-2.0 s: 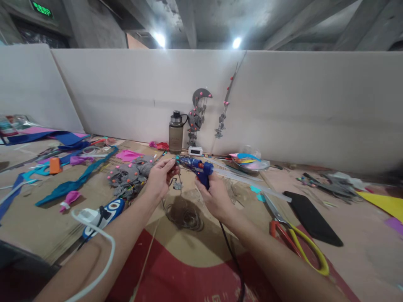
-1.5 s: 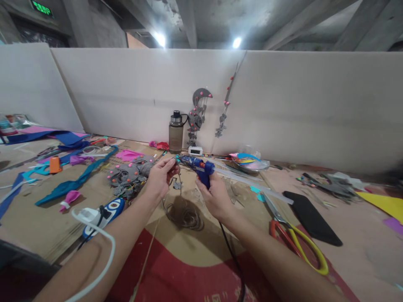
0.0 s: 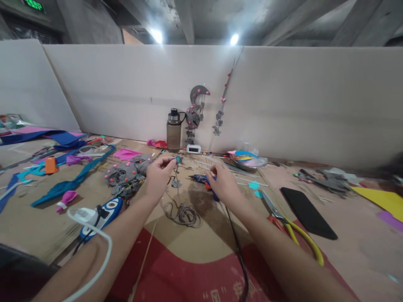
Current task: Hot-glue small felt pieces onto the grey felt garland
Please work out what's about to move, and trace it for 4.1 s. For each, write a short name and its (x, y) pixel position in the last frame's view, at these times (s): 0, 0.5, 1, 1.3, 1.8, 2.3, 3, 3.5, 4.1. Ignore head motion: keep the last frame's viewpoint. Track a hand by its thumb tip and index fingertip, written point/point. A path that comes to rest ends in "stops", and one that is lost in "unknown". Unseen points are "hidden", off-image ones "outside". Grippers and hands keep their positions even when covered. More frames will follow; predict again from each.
grey string garland with teal and grey felt piece: (178, 159) (184, 161) (185, 162) (183, 162) (185, 163) (185, 164) (186, 166) (189, 166) (190, 171)
left hand: (176, 160)/(176, 159) (181, 163)/(181, 161) (182, 163)/(182, 162) (182, 162)/(181, 163) (184, 163)/(180, 165) (184, 164)/(182, 165) (185, 165)/(185, 167) (184, 162)/(186, 165) (189, 169)/(188, 169)
right hand: (207, 173)/(210, 173) (186, 167)/(188, 166) (187, 167)/(186, 168) (185, 168)/(185, 173) (186, 168)/(187, 174) (186, 168)/(188, 174) (189, 166)/(187, 166) (192, 166)/(193, 169) (192, 170)/(192, 172)

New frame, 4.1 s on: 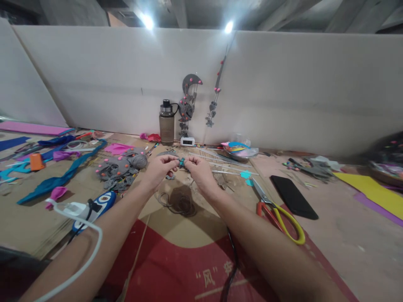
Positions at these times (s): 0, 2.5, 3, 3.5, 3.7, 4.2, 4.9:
left hand: (181, 161)/(180, 161) (185, 170)/(182, 171) (185, 172)/(183, 172) (181, 166)/(179, 167) (178, 165)/(175, 166) (178, 167)/(172, 167) (177, 171)/(173, 169)

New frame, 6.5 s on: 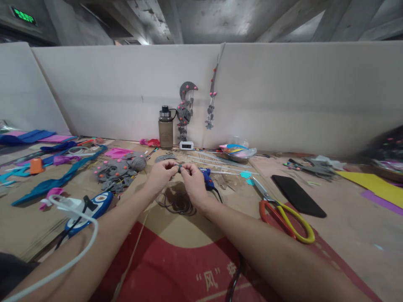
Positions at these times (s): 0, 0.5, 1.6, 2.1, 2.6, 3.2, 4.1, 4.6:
blue hot glue gun: (207, 175) (207, 175) (196, 173) (202, 163) (197, 164) (189, 165) (188, 166) (194, 164)
grey string garland with teal and grey felt piece: (179, 168) (180, 168) (170, 162) stops
left hand: (180, 167)/(178, 168) (181, 167)/(178, 170) (172, 160)/(169, 162) (172, 161)/(169, 163) (169, 162)/(164, 165) (170, 163)/(167, 165) (170, 163)/(167, 166) (168, 162)/(163, 165)
right hand: (181, 168)/(181, 168) (182, 168)/(181, 169) (198, 166)/(200, 163) (201, 173)/(202, 174) unknown

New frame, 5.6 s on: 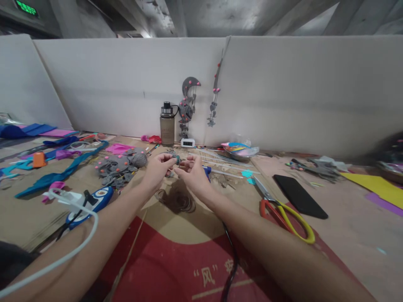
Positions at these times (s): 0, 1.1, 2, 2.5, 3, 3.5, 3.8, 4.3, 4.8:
grey string garland with teal and grey felt piece: (177, 160) (186, 168) (186, 165) (188, 164) (191, 165) (193, 166) (196, 168) (194, 166) (190, 166)
left hand: (179, 159)/(174, 160) (187, 166)/(185, 168) (186, 164)/(184, 162) (188, 166)/(184, 167) (192, 168)/(190, 166) (197, 171)/(195, 170) (195, 167)/(196, 167) (197, 166)/(195, 168) (190, 163)/(187, 166)
right hand: (176, 168)/(187, 159) (189, 167)/(186, 169) (192, 162)/(192, 166) (192, 160)/(195, 167) (193, 158)/(194, 172) (193, 159)/(194, 169) (193, 160)/(194, 168) (192, 158)/(196, 169) (194, 156)/(191, 165)

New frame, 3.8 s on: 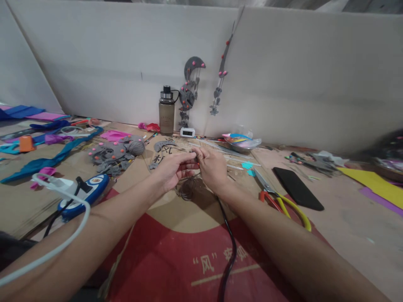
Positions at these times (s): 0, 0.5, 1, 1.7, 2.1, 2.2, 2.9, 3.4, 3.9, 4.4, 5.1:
grey string garland with teal and grey felt piece: (196, 157) (194, 155) (190, 154) (190, 154) (190, 155) (190, 155) (191, 154) (190, 153) (189, 154) (186, 155) (184, 157)
left hand: (196, 156)/(196, 156) (198, 155)/(196, 157) (190, 152)/(187, 154) (191, 153)/(188, 155) (189, 150)/(186, 152) (189, 151)/(187, 153) (192, 153)/(192, 153) (192, 153)/(193, 154) (187, 150)/(186, 152) (184, 153)/(186, 155) (187, 153)/(182, 155)
right hand: (193, 148)/(194, 157) (193, 147)/(196, 158) (195, 144)/(191, 154) (192, 149)/(192, 154) (193, 150)/(192, 152) (193, 150)/(192, 153) (193, 147)/(192, 157) (191, 148)/(194, 152) (191, 147)/(189, 152) (191, 152)/(193, 156) (188, 156)/(188, 159)

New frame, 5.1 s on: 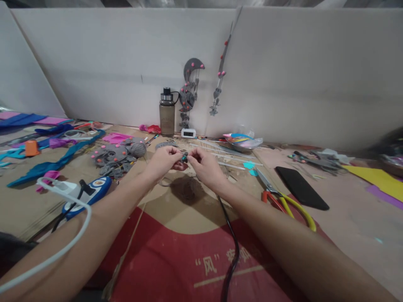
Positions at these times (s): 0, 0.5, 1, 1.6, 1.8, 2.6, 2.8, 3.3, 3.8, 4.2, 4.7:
grey string garland with teal and grey felt piece: (184, 158) (188, 154) (188, 153) (180, 150) (167, 144) (152, 132) (151, 133) (167, 148) (165, 146) (164, 148) (163, 149)
left hand: (188, 154)/(183, 156) (187, 153)/(185, 155) (188, 153)/(186, 155) (181, 148)/(177, 151) (168, 143)/(165, 145) (151, 138)/(148, 140) (151, 138)/(148, 141) (166, 148)/(163, 150) stops
right hand: (189, 157)/(189, 160) (191, 153)/(193, 158) (189, 158)/(189, 159) (190, 155)/(190, 160) (189, 154)/(191, 159) (233, 108)/(224, 121) (177, 185)/(176, 198) (157, 201)/(147, 200) (146, 220)/(156, 222) (157, 217)/(148, 208) (161, 203)/(160, 196)

